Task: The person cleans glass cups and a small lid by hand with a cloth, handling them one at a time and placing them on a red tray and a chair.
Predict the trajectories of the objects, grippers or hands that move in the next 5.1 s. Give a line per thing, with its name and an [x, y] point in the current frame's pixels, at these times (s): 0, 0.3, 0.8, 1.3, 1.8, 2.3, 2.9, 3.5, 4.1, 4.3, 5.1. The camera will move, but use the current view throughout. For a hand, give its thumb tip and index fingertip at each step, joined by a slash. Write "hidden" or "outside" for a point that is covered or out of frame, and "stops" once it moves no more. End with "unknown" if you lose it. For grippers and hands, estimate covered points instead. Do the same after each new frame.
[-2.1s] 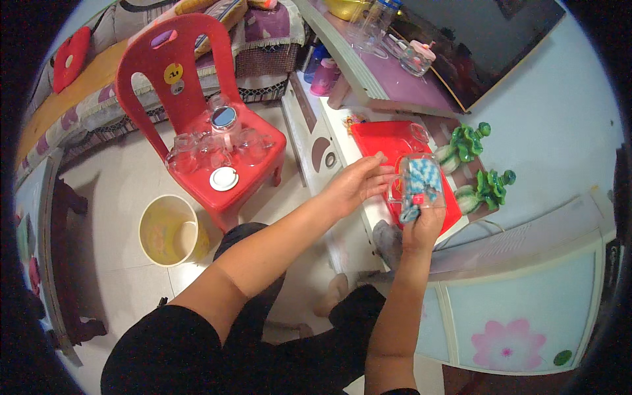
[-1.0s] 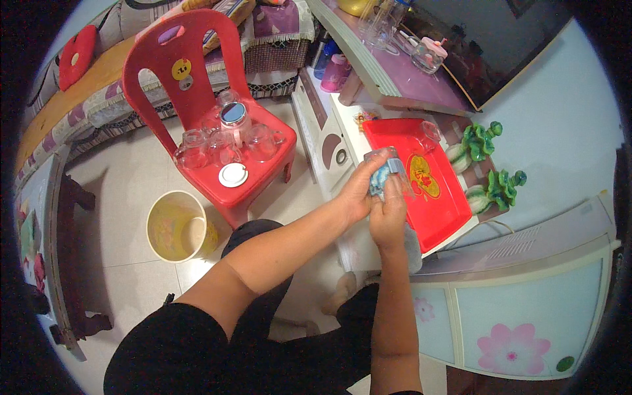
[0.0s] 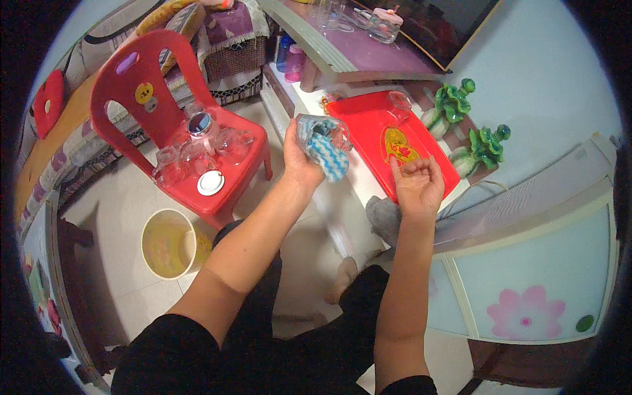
clear glass mug with handle: [323, 136] [324, 138] [324, 138] [323, 138] [323, 139] [324, 139] [325, 139] [351, 140] [355, 144] [344, 133] [352, 144]
blue and white striped cloth: [326, 150] [325, 151] [326, 151] [325, 151] [326, 152] [327, 151] [325, 152] [347, 137] [345, 162] [335, 163] [342, 154]
left hand: [292, 121]/[329, 121] [294, 122]/[330, 121] [293, 119]/[326, 122] [294, 120]/[325, 121] [295, 121]/[327, 122] [296, 121]/[325, 122] [294, 122]/[328, 124] [328, 122]/[354, 128] [329, 118]/[357, 122] [313, 113]/[346, 117] [336, 120]/[343, 121]
right hand: [433, 157]/[427, 163] [433, 153]/[428, 161] [432, 154]/[421, 147] [439, 151]/[408, 134] [438, 155]/[428, 176] [437, 155]/[427, 174] [434, 153]/[425, 170] [342, 168]/[341, 145] [347, 166]/[347, 138] [341, 180]/[334, 151] [342, 167]/[341, 139]

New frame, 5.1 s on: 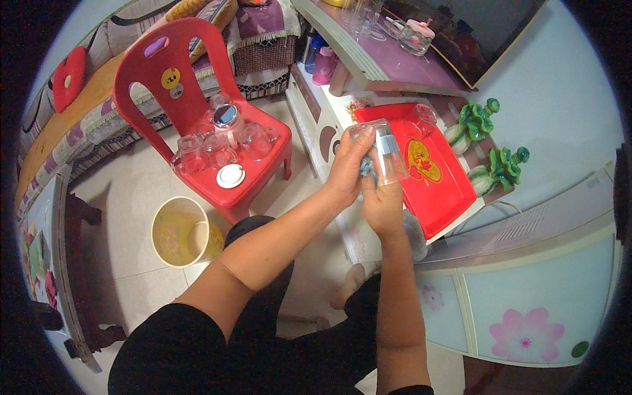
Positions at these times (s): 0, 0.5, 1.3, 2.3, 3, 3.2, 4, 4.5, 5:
clear glass mug with handle: [380, 153] [395, 151] [373, 135] [395, 152] [393, 157] [389, 153] [400, 157] [387, 156] [380, 148]
blue and white striped cloth: [369, 162] [390, 167] [369, 152] [390, 168] [392, 148] [386, 147] [395, 167] [381, 153] [369, 160]
left hand: [367, 128]/[373, 129] [378, 129]/[386, 123] [357, 121]/[376, 130] [372, 134]/[402, 138] [381, 140]/[398, 146] [374, 134]/[391, 140] [386, 143]/[400, 136] [369, 133]/[388, 138] [347, 124]/[384, 134]
right hand: [369, 174]/[369, 147] [403, 170]/[400, 141] [370, 184]/[365, 152] [405, 170]/[401, 142] [388, 178]/[382, 149] [383, 178]/[378, 148] [404, 174]/[408, 142] [377, 175]/[381, 151] [365, 174]/[372, 145]

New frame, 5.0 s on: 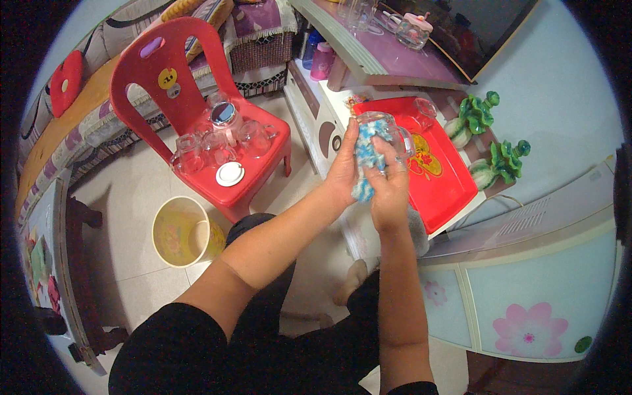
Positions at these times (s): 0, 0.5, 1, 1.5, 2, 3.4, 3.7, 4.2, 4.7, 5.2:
clear glass mug with handle: [380, 143] [370, 135] [377, 144] [376, 142] [361, 129] [383, 143] [392, 142] [390, 144] [380, 134] [391, 141]
blue and white striped cloth: [369, 155] [360, 152] [375, 137] [366, 157] [357, 144] [379, 156] [388, 153] [389, 135] [376, 144] [383, 151]
left hand: [346, 119]/[384, 129] [335, 115]/[373, 121] [352, 120]/[378, 131] [344, 115]/[375, 122] [332, 110]/[366, 120] [358, 119]/[386, 115] [368, 118]/[393, 118] [366, 128]/[384, 133] [354, 124]/[373, 122] [363, 128]/[381, 126]
right hand: [365, 170]/[372, 139] [362, 172]/[358, 136] [366, 166]/[364, 143] [365, 165]/[371, 134] [356, 178]/[350, 154] [388, 162]/[389, 129] [399, 159]/[401, 128] [379, 165]/[382, 139] [373, 173]/[370, 144] [379, 161]/[393, 131]

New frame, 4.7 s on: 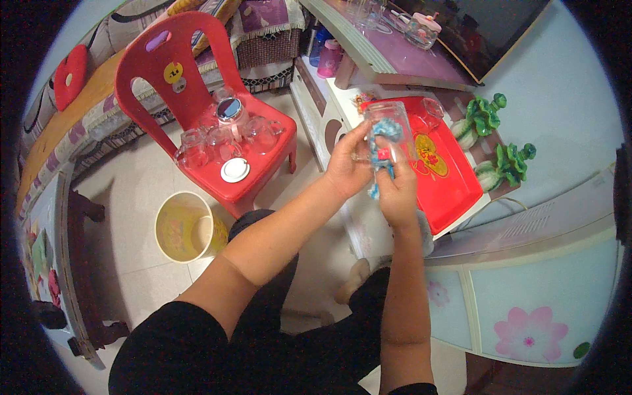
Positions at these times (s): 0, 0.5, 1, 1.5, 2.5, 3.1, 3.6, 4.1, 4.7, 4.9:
clear glass mug with handle: [388, 133] [400, 140] [400, 142] [401, 141] [401, 143] [424, 143] [372, 133] [385, 143] [380, 136] [383, 140]
blue and white striped cloth: [384, 143] [391, 150] [392, 150] [390, 152] [390, 154] [414, 153] [367, 140] [375, 154] [370, 144] [373, 151]
left hand: [363, 122]/[381, 120] [372, 127]/[390, 125] [371, 126]/[395, 122] [372, 128]/[394, 126] [379, 130]/[392, 118] [380, 124]/[393, 131] [350, 109]/[372, 117] [362, 121]/[389, 133] [349, 113]/[383, 119] [358, 116]/[387, 125]
right hand: [381, 172]/[378, 143] [387, 160]/[402, 131] [390, 167]/[405, 126] [387, 170]/[393, 129] [388, 169]/[393, 133] [413, 167]/[415, 135] [369, 176]/[359, 143] [375, 170]/[373, 144] [374, 171]/[375, 135] [371, 168]/[373, 139]

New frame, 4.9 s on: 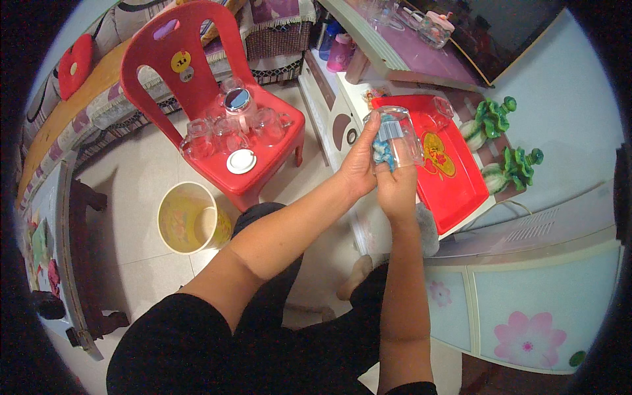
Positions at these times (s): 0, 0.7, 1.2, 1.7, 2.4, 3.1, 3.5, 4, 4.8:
clear glass mug with handle: [394, 137] [406, 139] [399, 141] [380, 126] [373, 119] [385, 128] [366, 117] stops
blue and white striped cloth: [384, 147] [403, 157] [394, 141] [374, 138] [374, 136] [375, 129] [363, 130] stops
left hand: [370, 112]/[398, 122] [390, 114]/[409, 110] [383, 118]/[406, 129] [351, 108]/[383, 113] [343, 103]/[376, 105] [357, 111]/[390, 121] [334, 100]/[368, 103] stops
right hand: [381, 165]/[384, 135] [412, 162]/[416, 122] [391, 164]/[389, 132] [377, 161]/[389, 130] [386, 156]/[393, 141] [381, 159]/[378, 137] [419, 144]/[412, 132] [466, 156]/[459, 171] [459, 159]/[450, 149]

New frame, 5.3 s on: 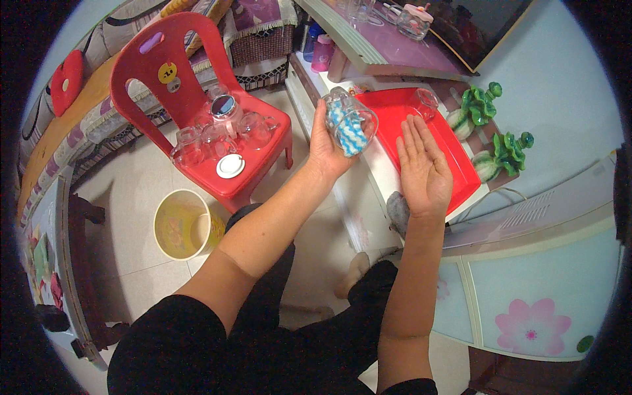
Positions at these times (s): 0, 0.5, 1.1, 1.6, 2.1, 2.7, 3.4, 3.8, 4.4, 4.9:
clear glass mug with handle: [350, 116] [351, 116] [353, 118] [376, 130] [372, 124] [375, 135] [346, 119] [379, 138] [358, 115] [383, 145]
blue and white striped cloth: [347, 128] [347, 129] [349, 130] [368, 135] [362, 143] [367, 145] [385, 129] [377, 136] [369, 149] [403, 142]
left hand: [319, 100]/[354, 103] [319, 101]/[354, 105] [322, 104]/[354, 107] [361, 114]/[385, 121] [347, 109]/[378, 116] [360, 117]/[380, 126] [318, 103]/[346, 111] [368, 121]/[385, 126] [334, 98]/[364, 103] [370, 119]/[386, 128]
right hand: [436, 144]/[417, 119] [452, 139]/[415, 120] [442, 139]/[414, 121] [370, 147]/[381, 117] [361, 155]/[364, 125] [366, 154]/[372, 123] [392, 151]/[400, 126] [369, 150]/[371, 127] [386, 155]/[378, 131] [411, 144]/[407, 129]

